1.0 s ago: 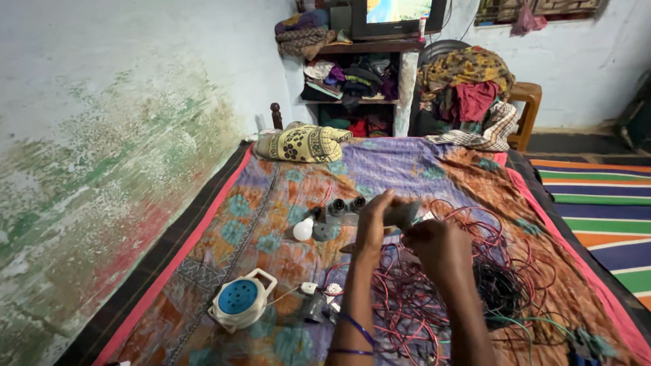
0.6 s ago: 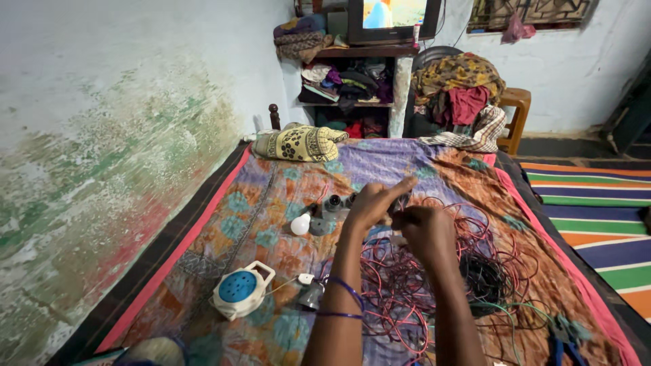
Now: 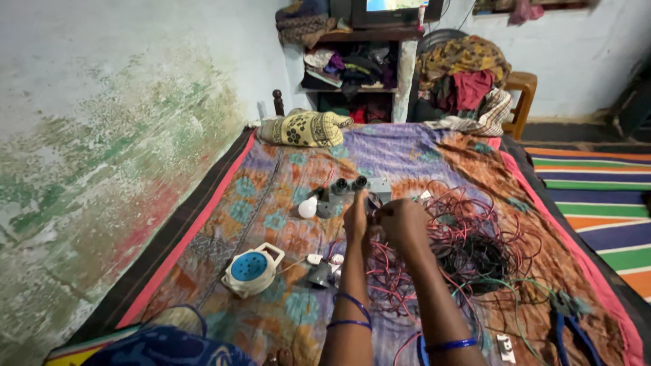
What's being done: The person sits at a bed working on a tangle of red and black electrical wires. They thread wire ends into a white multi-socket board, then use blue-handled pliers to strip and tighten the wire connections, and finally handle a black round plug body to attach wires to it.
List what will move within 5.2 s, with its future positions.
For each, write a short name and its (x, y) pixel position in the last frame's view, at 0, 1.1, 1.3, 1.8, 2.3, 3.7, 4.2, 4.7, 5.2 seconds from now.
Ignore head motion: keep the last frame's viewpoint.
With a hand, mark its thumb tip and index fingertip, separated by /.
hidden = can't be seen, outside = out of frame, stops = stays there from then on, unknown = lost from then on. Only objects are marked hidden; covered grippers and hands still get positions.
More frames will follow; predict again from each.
black round plug body: (372, 206) (389, 204) (392, 204) (394, 205) (400, 204) (405, 199) (408, 203) (410, 204) (393, 206)
tangled red electrical wire: (395, 260) (408, 256) (408, 256) (409, 256) (412, 256) stops
left hand: (364, 181)/(376, 196) (375, 189)/(387, 191) (377, 190)/(387, 185) (384, 189)/(394, 187) (388, 187)/(399, 182) (398, 183)/(403, 192) (402, 186)/(405, 194) (404, 187)/(405, 198) (379, 189)/(388, 188)
right hand: (383, 215)/(381, 210) (408, 205)/(411, 203) (410, 211)/(407, 202) (408, 214)/(404, 204) (408, 217)/(406, 206) (407, 212)/(407, 203) (409, 212)/(412, 204) (411, 212)/(411, 204) (415, 213)/(415, 207)

